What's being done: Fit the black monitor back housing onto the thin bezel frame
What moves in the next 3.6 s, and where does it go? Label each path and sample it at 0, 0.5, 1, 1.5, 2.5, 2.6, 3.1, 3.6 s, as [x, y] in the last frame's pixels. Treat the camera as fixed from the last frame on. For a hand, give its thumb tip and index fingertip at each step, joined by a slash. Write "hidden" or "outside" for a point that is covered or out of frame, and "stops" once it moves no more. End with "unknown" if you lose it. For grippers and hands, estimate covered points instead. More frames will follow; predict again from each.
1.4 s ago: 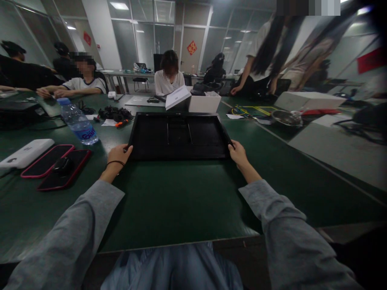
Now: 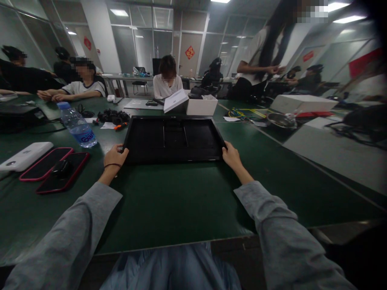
left hand: [126, 149]/[122, 146] [128, 149]/[123, 147] [136, 147]/[133, 137] [144, 155]/[141, 145] [135, 150]/[131, 142] [135, 150]/[131, 142] [135, 150]/[126, 138] [134, 150]/[127, 140]
right hand: [223, 147]/[221, 141] [223, 147]/[223, 141] [218, 144]/[229, 134] [209, 149]/[213, 137] [219, 149]/[224, 139] [219, 149]/[221, 141] [218, 149]/[226, 136] [218, 149]/[223, 141]

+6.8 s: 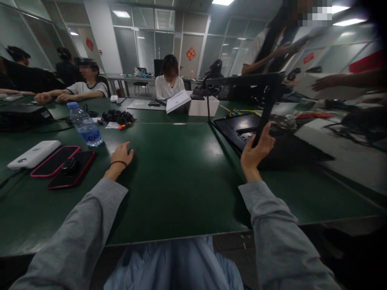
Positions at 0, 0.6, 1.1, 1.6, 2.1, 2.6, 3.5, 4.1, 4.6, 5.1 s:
black monitor back housing: [267, 140] [267, 140] [267, 140] [267, 140] [267, 140] [267, 140] [264, 140] [259, 139] [217, 140] [181, 140]
thin black bezel frame: hidden [186, 124] [179, 135] [177, 143] [177, 146] [179, 146] [181, 139] [190, 128] [186, 121] [184, 124]
left hand: [132, 150]/[129, 143] [131, 142]/[126, 136] [133, 146]/[131, 147] [133, 151]/[131, 149] [134, 152]/[132, 150] [149, 155]/[146, 147] [152, 156]/[147, 155] [148, 151]/[144, 150] stops

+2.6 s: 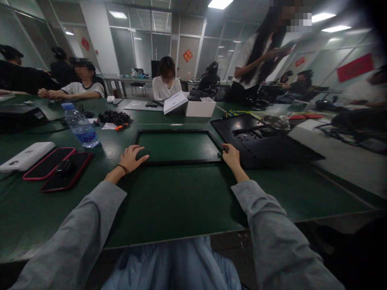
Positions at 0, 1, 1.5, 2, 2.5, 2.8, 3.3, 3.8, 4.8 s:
black monitor back housing: [259, 141] [258, 141] [253, 139] [213, 140] [178, 141] stops
thin black bezel frame: [177, 147] [178, 140] [186, 129] [183, 122] [180, 125] [181, 129] [179, 132] [178, 139] [178, 140]
left hand: [146, 156]/[143, 148] [149, 157]/[144, 156] [145, 152]/[141, 151] [143, 149]/[138, 148] [145, 151]/[139, 149] [147, 153]/[141, 150] [148, 157]/[143, 153] [149, 161]/[145, 159] [132, 149]/[127, 145]
right hand: [224, 152]/[221, 145] [271, 164]/[297, 161] [263, 162]/[283, 160] unknown

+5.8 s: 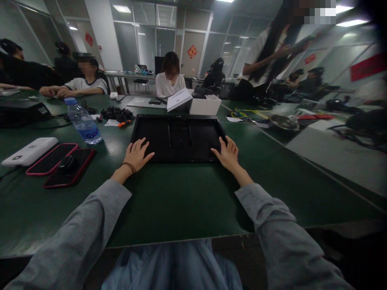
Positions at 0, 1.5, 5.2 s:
black monitor back housing: [180, 139] [177, 139] [268, 140]
thin black bezel frame: [180, 138] [177, 138] [180, 122]
left hand: [152, 153]/[149, 143] [130, 145]/[125, 140] unknown
right hand: [213, 148]/[220, 137] [219, 145]/[224, 139] [227, 146]/[227, 141]

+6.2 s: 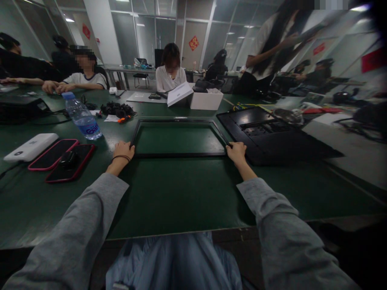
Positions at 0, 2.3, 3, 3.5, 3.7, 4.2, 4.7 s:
black monitor back housing: [270, 135] hidden [181, 135] stops
thin black bezel frame: [179, 138] [187, 102] [186, 123] [184, 129] [183, 131] stops
left hand: [134, 147]/[132, 147] [144, 138]/[139, 136] [149, 144]/[145, 140] [153, 150]/[149, 146] [153, 153]/[149, 149] [155, 155]/[149, 152] [138, 142]/[134, 135]

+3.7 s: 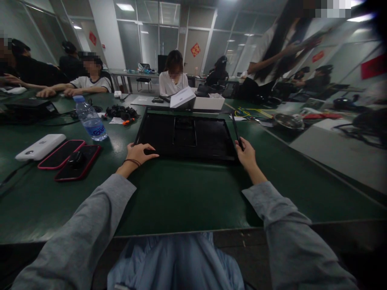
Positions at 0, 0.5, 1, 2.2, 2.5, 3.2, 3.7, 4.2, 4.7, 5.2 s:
left hand: [157, 155]/[153, 151] [159, 156]/[153, 153] [142, 143]/[138, 137] [137, 144]/[132, 143] [138, 143]/[133, 143] [145, 140]/[135, 126] [149, 144]/[141, 130] [148, 145]/[149, 139] [150, 144]/[143, 128] [150, 146]/[146, 134]
right hand: [235, 145]/[238, 137] [233, 147]/[235, 139] [233, 146]/[235, 138] [230, 146]/[231, 139] [229, 145]/[230, 138] [232, 142]/[241, 131] [227, 143]/[237, 131] [224, 145]/[222, 139] [220, 146]/[232, 131] [214, 149]/[221, 137]

